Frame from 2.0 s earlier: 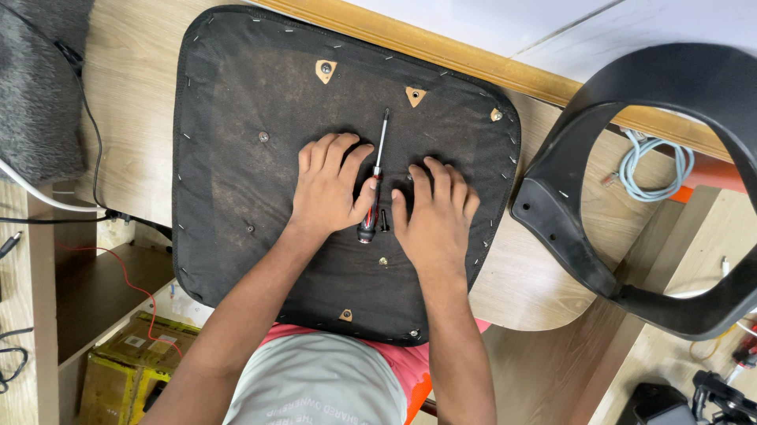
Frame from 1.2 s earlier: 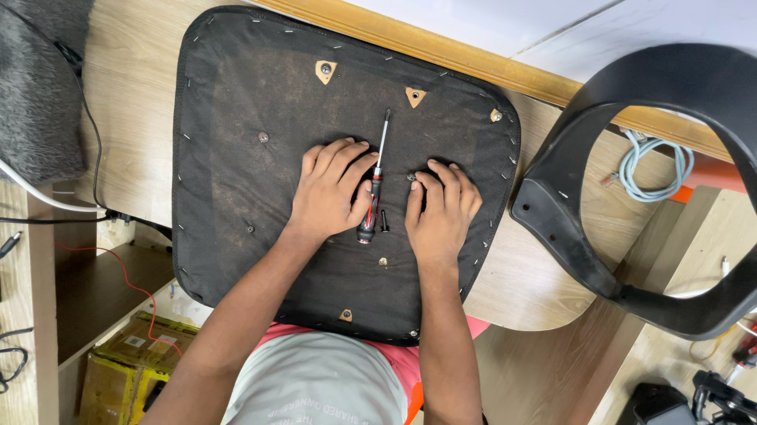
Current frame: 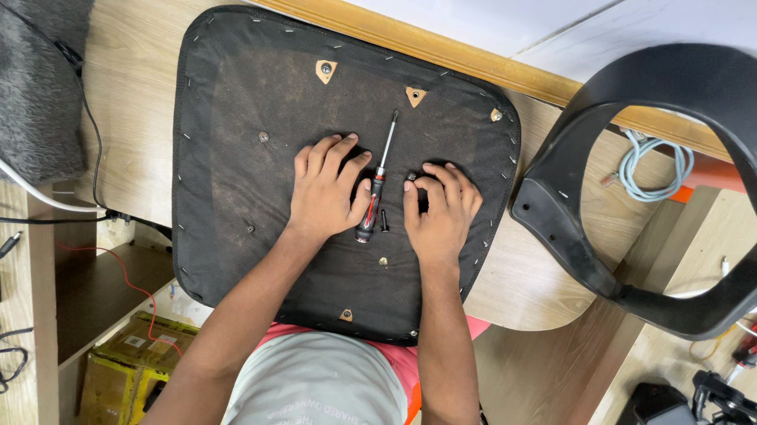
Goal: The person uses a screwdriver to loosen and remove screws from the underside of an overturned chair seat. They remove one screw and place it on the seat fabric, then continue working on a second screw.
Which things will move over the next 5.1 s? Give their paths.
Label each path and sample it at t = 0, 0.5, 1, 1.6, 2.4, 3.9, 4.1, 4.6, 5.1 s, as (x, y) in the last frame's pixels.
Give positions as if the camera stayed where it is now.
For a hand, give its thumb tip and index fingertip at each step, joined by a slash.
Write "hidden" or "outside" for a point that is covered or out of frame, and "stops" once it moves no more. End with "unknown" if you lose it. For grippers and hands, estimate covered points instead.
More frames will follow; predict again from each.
left hand: (367, 181)/(365, 155) (358, 175)/(356, 147) (364, 184)/(363, 166) (361, 192)/(385, 176) (360, 188)/(376, 171) (360, 188)/(375, 172) (360, 188)/(375, 171) (361, 191)/(376, 171) (352, 189)/(368, 171)

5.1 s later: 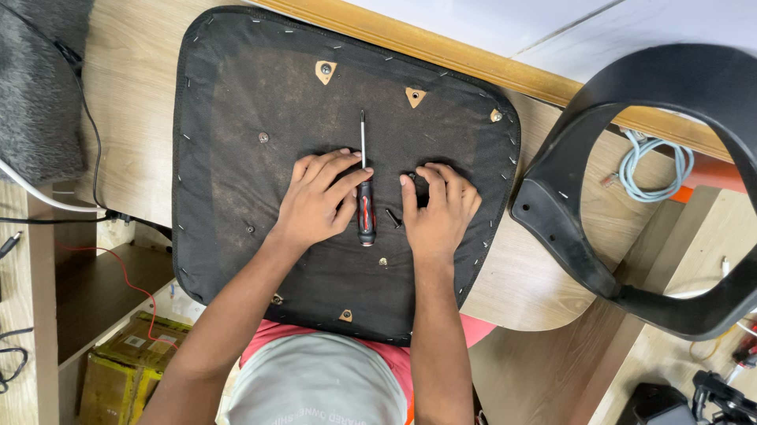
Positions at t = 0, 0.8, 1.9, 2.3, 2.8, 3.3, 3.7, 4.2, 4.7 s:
right hand: (405, 178)/(421, 170) (403, 180)/(421, 171) (405, 174)/(423, 172) (413, 165)/(424, 165) (415, 184)/(408, 170) (409, 181)/(406, 175) (410, 178)/(415, 172) stops

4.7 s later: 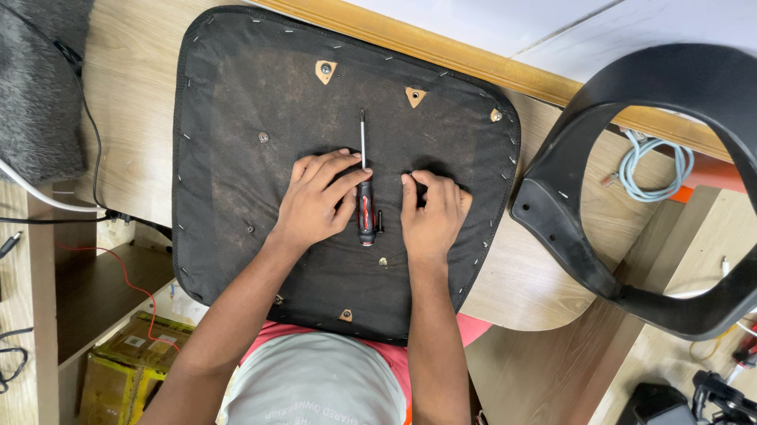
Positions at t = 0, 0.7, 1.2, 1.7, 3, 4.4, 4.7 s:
red and black screwdriver: (365, 183) (365, 183) (365, 183) (365, 183) (368, 190) (462, 177) (446, 196)
left hand: (353, 189)/(366, 173) (353, 190)/(366, 172) (354, 189)/(366, 172) (353, 189)/(367, 172) (366, 190)/(364, 177) (399, 191)/(408, 168) (396, 191)/(403, 172)
right hand: (404, 179)/(416, 175) (407, 177)/(416, 175) (404, 180)/(415, 173) (408, 179)/(416, 173) (415, 186)/(419, 184) (419, 174)/(421, 167) (413, 176)/(417, 173)

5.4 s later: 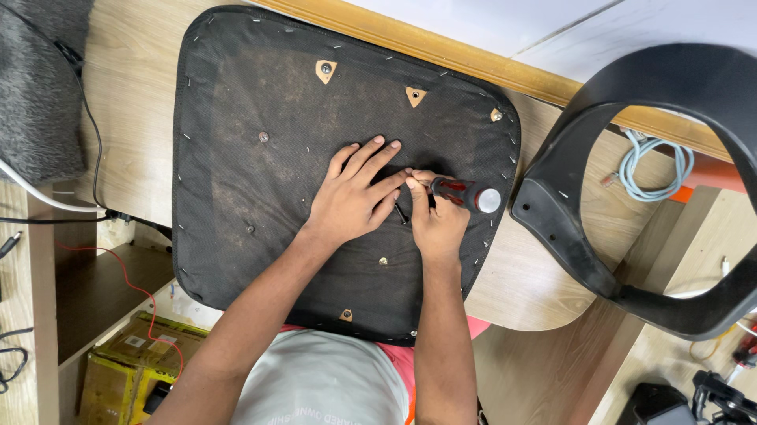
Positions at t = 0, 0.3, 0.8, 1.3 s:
red and black screwdriver: (457, 190) (450, 188) (430, 172) (418, 168)

